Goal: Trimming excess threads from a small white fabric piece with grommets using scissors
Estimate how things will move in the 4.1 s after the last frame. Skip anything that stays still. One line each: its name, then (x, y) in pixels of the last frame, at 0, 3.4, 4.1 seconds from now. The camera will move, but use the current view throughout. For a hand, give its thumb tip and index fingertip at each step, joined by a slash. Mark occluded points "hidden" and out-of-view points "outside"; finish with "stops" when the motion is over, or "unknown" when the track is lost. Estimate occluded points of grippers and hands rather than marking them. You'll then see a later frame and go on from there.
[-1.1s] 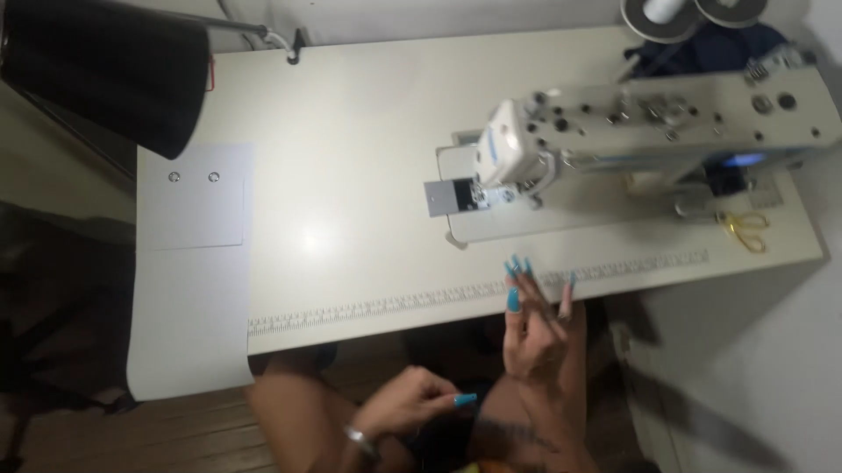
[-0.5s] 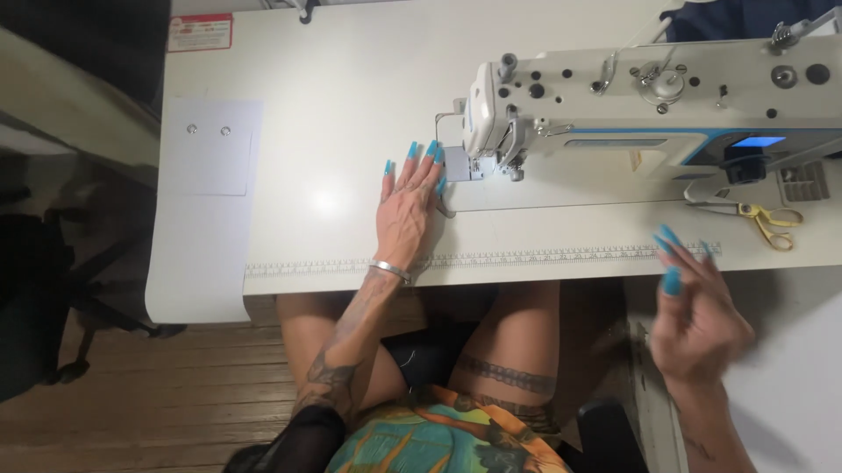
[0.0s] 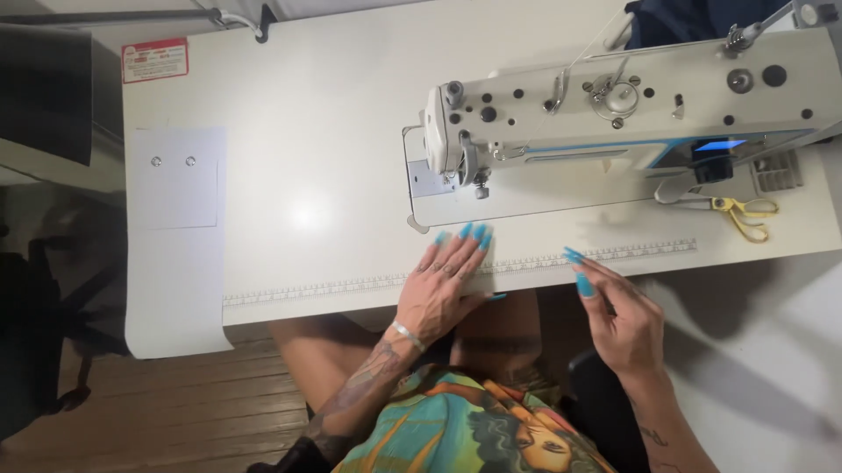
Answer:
left hand: (489, 294)/(485, 247) (401, 229)/(412, 226) (400, 237)/(410, 233)
right hand: (576, 285)/(569, 268) (673, 260)/(704, 222) (485, 199)/(499, 189)

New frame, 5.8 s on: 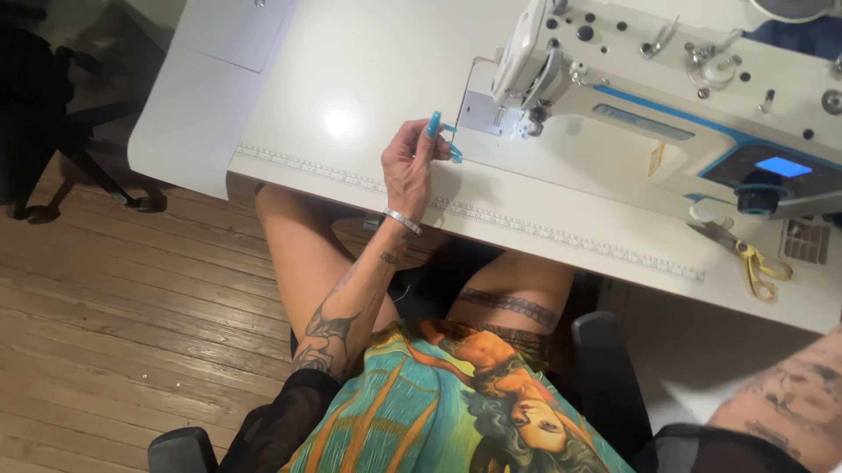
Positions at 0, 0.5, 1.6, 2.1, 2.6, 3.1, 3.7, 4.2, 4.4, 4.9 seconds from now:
white sewing thread: hidden hidden hidden hidden hidden (489, 135) (486, 129) (435, 151) (393, 162) (360, 205)
left hand: (429, 123)/(441, 124) (409, 122)/(423, 120) (404, 123)/(418, 120) (432, 114)/(413, 79) (465, 170)/(479, 109) (474, 141)/(472, 138) (469, 121)/(481, 144) (401, 130)/(412, 144) (355, 144)/(365, 156) (311, 215)/(316, 237)

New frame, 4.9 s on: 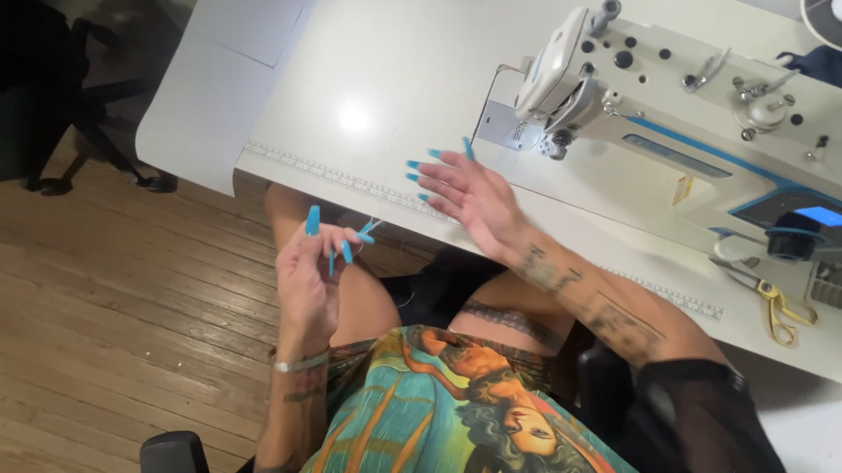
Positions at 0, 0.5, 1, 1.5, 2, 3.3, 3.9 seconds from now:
gold-handled scissors: (768, 293) (768, 293) (768, 293) (771, 312) (750, 330) (340, 214) (698, 307)
white sewing thread: (370, 226) (385, 236) (389, 233) (345, 195) (329, 213) (329, 203) (398, 170)
left hand: (318, 232)/(322, 257) (279, 235)/(280, 214) (366, 240)/(377, 259) (315, 184)/(327, 190) (302, 192)/(308, 185) (292, 189)/(303, 195) (300, 190)/(286, 165)
right hand: (461, 158)/(441, 164) (371, 239)/(356, 260) (411, 335)/(402, 335) (799, 356)/(822, 322) (768, 371)/(773, 351) (337, 226)/(357, 253) (716, 345)/(720, 324)

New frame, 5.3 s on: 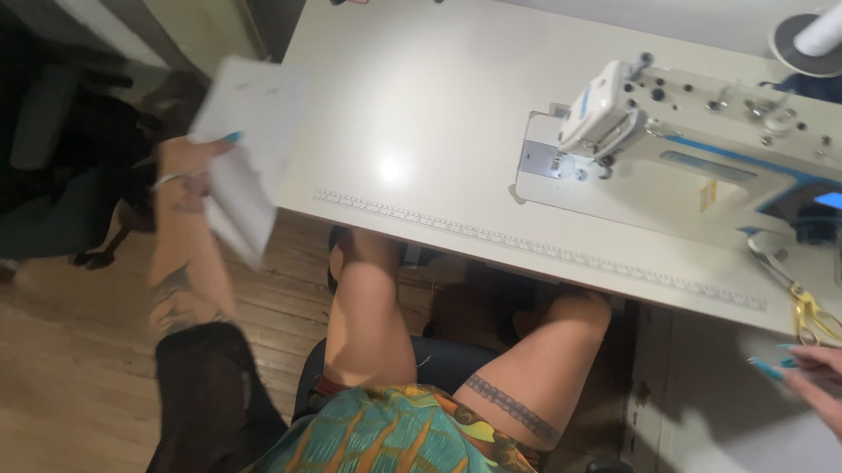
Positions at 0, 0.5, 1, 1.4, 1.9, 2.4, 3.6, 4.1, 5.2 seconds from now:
white fabric piece with grommets: (246, 151) (359, 243) (441, 194) (439, 200) (445, 193) stops
gold-handled scissors: (801, 300) (801, 300) (801, 300) (801, 300) (801, 300) (798, 299) (670, 306) (493, 154) (517, 184)
left hand: (250, 145)/(228, 141) (359, 232)/(359, 222) (476, 172)/(470, 164) (503, 168)/(501, 165) (465, 102)/(467, 109) (490, 111)/(483, 105) (465, 95)/(463, 90) (464, 94)/(465, 90) (418, 72)/(412, 66)

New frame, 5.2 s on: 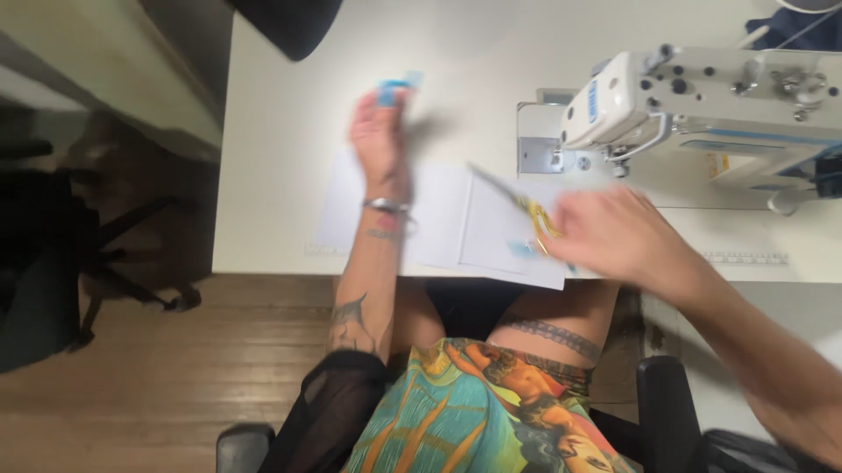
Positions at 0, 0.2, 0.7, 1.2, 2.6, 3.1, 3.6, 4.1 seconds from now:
white fabric piece with grommets: (447, 219) (447, 219) (437, 225) (438, 231) (422, 209) stops
gold-handled scissors: (531, 210) (703, 339) outside outside (833, 250) stops
left hand: (390, 101)/(380, 93) (291, 137)/(230, 122) (507, 251)/(525, 203) (499, 168)/(527, 130) (534, 229)/(537, 189) stops
right hand: (555, 252)/(577, 251) (729, 374)/(735, 357) outside (810, 261)/(822, 280) (573, 234)/(562, 200) stops

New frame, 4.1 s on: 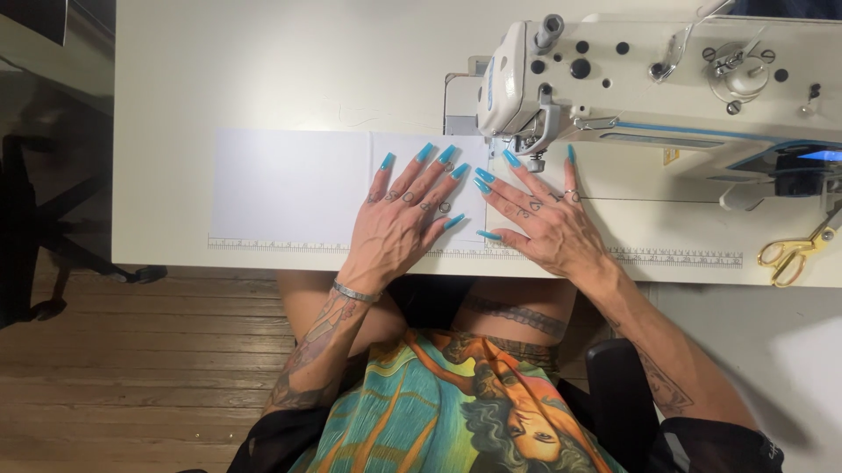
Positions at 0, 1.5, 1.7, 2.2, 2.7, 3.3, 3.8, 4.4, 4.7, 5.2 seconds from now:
white fabric piece with grommets: (349, 189) (350, 208) (352, 208) (356, 192) (358, 171) (358, 156) (356, 135) (354, 115) stops
right hand: (491, 234)/(482, 190) (485, 306)/(476, 279) (487, 305)/(480, 281) (492, 302)/(483, 261) (490, 299)/(481, 244) (488, 300)/(483, 234) (488, 305)/(482, 244) (488, 301)/(483, 245) (489, 298)/(484, 243) (529, 257)/(550, 216)

